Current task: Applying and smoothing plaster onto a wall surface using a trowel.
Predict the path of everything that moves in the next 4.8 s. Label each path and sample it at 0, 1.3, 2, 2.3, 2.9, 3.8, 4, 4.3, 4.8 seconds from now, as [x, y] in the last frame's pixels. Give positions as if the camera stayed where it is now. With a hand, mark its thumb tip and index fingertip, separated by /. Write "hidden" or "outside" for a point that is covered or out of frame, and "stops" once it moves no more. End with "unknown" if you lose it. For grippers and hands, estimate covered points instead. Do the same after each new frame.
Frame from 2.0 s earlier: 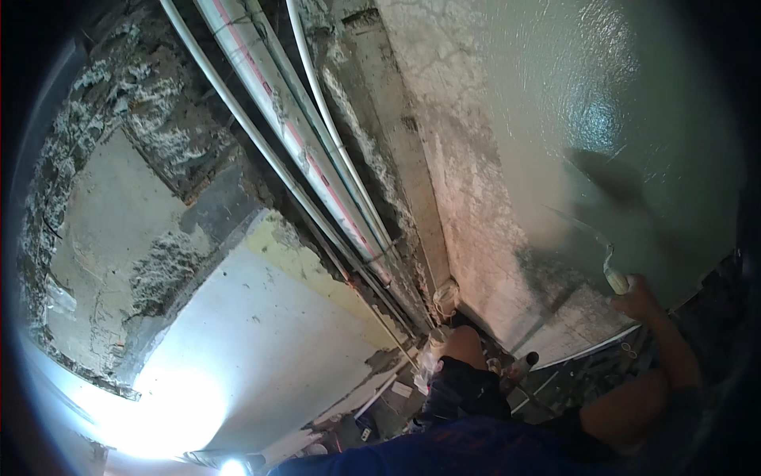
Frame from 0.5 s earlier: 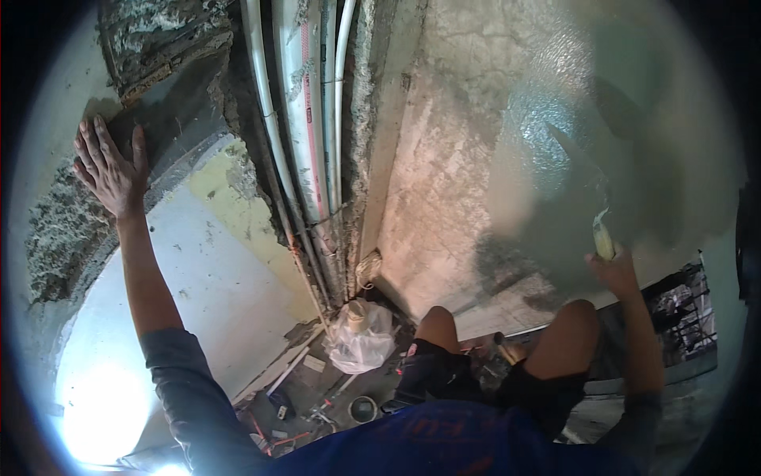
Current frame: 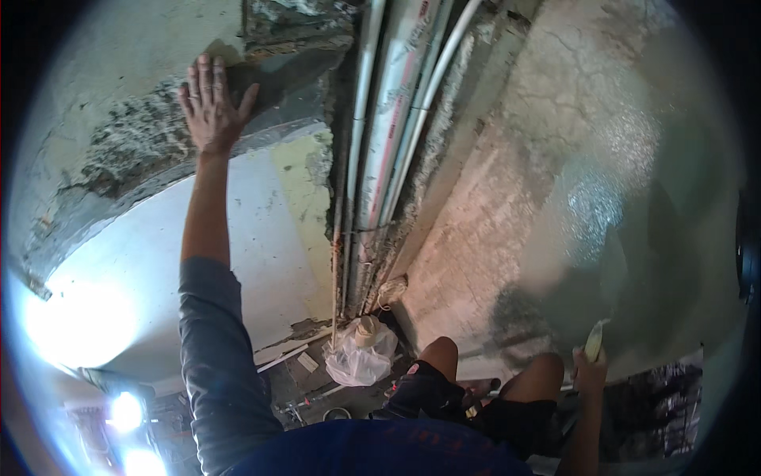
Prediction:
pointed trowel with pale handle: [606, 297] hidden hidden hidden [476, 311] [481, 319] [479, 320] [477, 319] [477, 313]
left hand: [258, 84]/[222, 55] [271, 39]/outside [270, 33]/outside [268, 35]/outside [275, 42]/[204, 3] [252, 45]/[200, 27] [251, 66]/[199, 47] [281, 84]/[218, 46] [284, 88]/[222, 55]
right hand: [578, 350]/[583, 350] [494, 326]/[504, 331] [477, 329]/[488, 321] [473, 331]/[484, 324] [475, 356]/[482, 356] [467, 367]/[477, 370] [469, 361]/[479, 367] [469, 346]/[481, 349] [448, 337]/[461, 333]

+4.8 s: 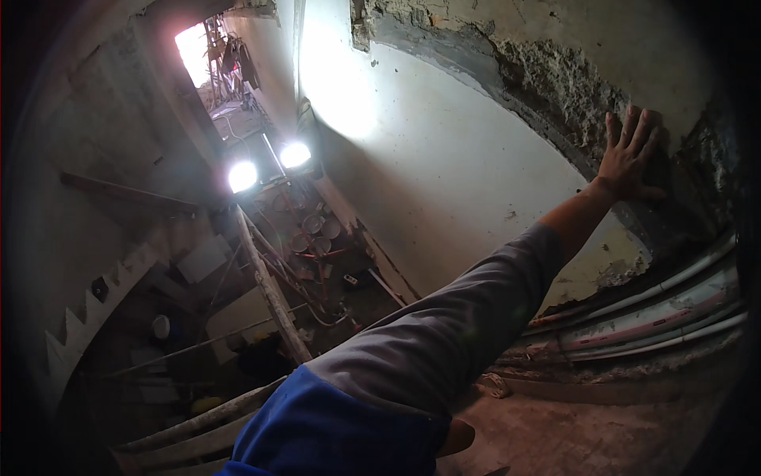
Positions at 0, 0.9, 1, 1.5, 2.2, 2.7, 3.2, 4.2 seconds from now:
pointed trowel with pale handle: [499, 471] hidden hidden hidden hidden hidden [668, 456] hidden
left hand: [658, 199]/[654, 125] [658, 185]/[651, 130] [654, 183]/[647, 129] [648, 176]/[642, 124] stops
right hand: [472, 452]/[474, 463] [435, 471]/outside outside outside [454, 467]/[461, 473] outside [626, 470]/[630, 474] unknown

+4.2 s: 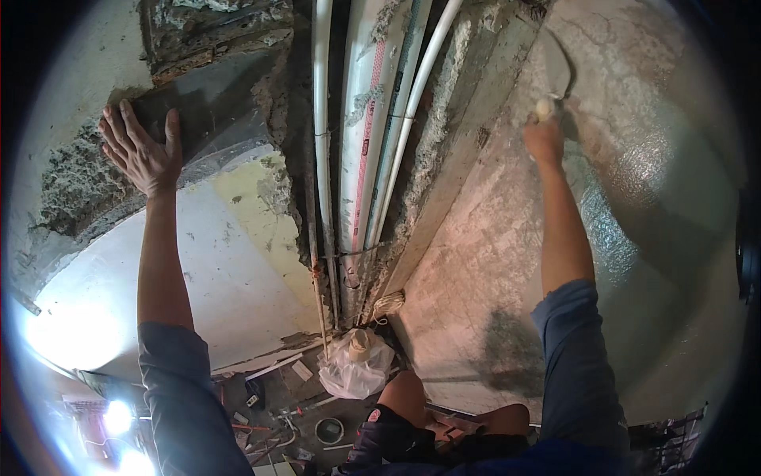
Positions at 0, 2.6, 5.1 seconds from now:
pointed trowel with pale handle: [551, 76] [480, 230] [504, 167]
right hand: [532, 112]/[546, 115] [471, 263]/[484, 260] [465, 197]/[467, 205]

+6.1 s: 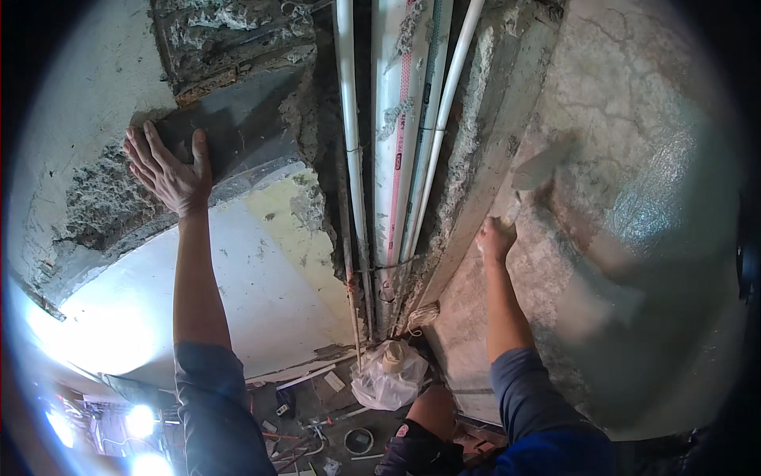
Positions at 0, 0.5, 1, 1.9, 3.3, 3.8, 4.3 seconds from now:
pointed trowel with pale handle: [528, 178] [527, 147] [539, 56] [613, 14] [647, 26] [611, 191] [530, 316]
right hand: [485, 221]/[490, 227] [494, 194]/[499, 196] [531, 100]/[536, 111] [622, 58]/[637, 51] [642, 82]/[649, 75] [507, 316]/[520, 296] [520, 364]/[535, 345]

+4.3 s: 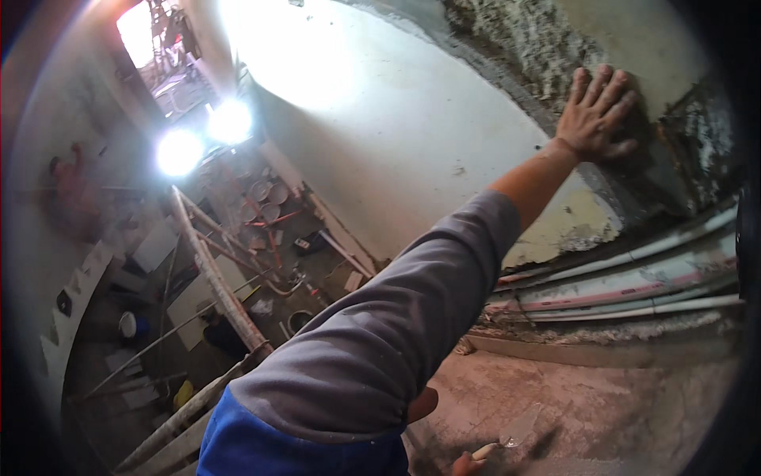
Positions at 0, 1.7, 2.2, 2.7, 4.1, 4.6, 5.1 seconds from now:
pointed trowel with pale handle: [511, 438] [503, 461] [510, 470] [507, 447] hidden [564, 424] [539, 423]
left hand: [630, 147]/[629, 94] [663, 122]/[657, 60] [572, 160]/[593, 103] [529, 155]/[548, 95] [598, 172]/[616, 99] [584, 176]/[600, 113] [571, 178]/[583, 120]
right hand: [466, 449]/[486, 454] [440, 467]/outside [445, 470]/outside [455, 451]/[469, 462] [488, 461]/[504, 458] [481, 466]/[495, 464] [478, 454]/[492, 456]

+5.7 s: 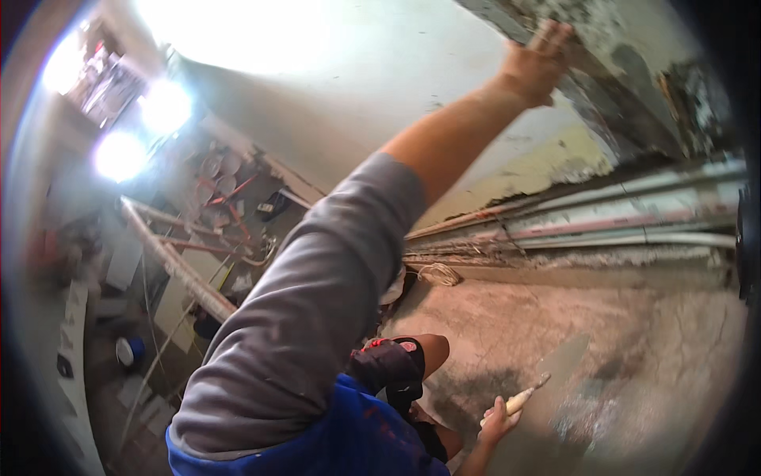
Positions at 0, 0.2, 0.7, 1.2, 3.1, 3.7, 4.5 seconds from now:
pointed trowel with pale handle: [552, 370] [552, 388] [534, 387] [527, 402] [535, 319] [563, 290] [535, 263]
left hand: [552, 98]/[577, 52] [565, 102]/[586, 50] [539, 89]/[576, 46] [567, 64]/[575, 26] [665, 144]/[679, 88] unknown
right hand: [502, 398]/[512, 396] [502, 410]/[508, 408] [480, 411]/[480, 417] [478, 417]/[480, 420] [517, 330]/[518, 336] [527, 300]/[531, 304] [491, 274]/[507, 274]

